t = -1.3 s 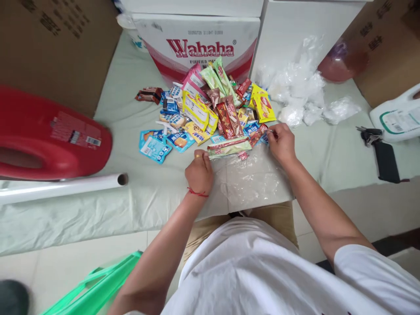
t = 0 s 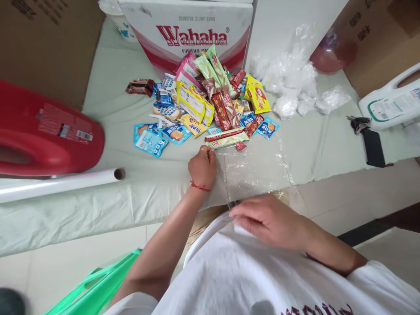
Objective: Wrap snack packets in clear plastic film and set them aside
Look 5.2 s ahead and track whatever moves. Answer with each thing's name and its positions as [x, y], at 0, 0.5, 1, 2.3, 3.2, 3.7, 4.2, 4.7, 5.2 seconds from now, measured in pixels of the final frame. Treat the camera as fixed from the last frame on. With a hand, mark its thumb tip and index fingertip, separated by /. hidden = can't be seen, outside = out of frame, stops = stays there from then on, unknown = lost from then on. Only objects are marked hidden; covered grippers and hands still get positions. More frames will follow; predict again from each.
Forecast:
clear plastic film sheet: [255, 171] [250, 175] [244, 172] [233, 174] stops
bunch of long green snack packets: [213, 70] [213, 70] [213, 70] [213, 70] [203, 68] [221, 57] [222, 53] [217, 70] [328, 40]
left hand: [211, 150]/[211, 152] [206, 158]/[202, 152] [230, 168]/[233, 161] [226, 166]/[228, 156] stops
right hand: [237, 219]/[234, 221] [215, 207]/[207, 193] [214, 207]/[209, 198] [228, 144]/[224, 135] [203, 87]/[215, 64] [212, 59]/[216, 55] [215, 64]/[221, 53] [209, 72]/[206, 67] [312, 28]/[309, 28]

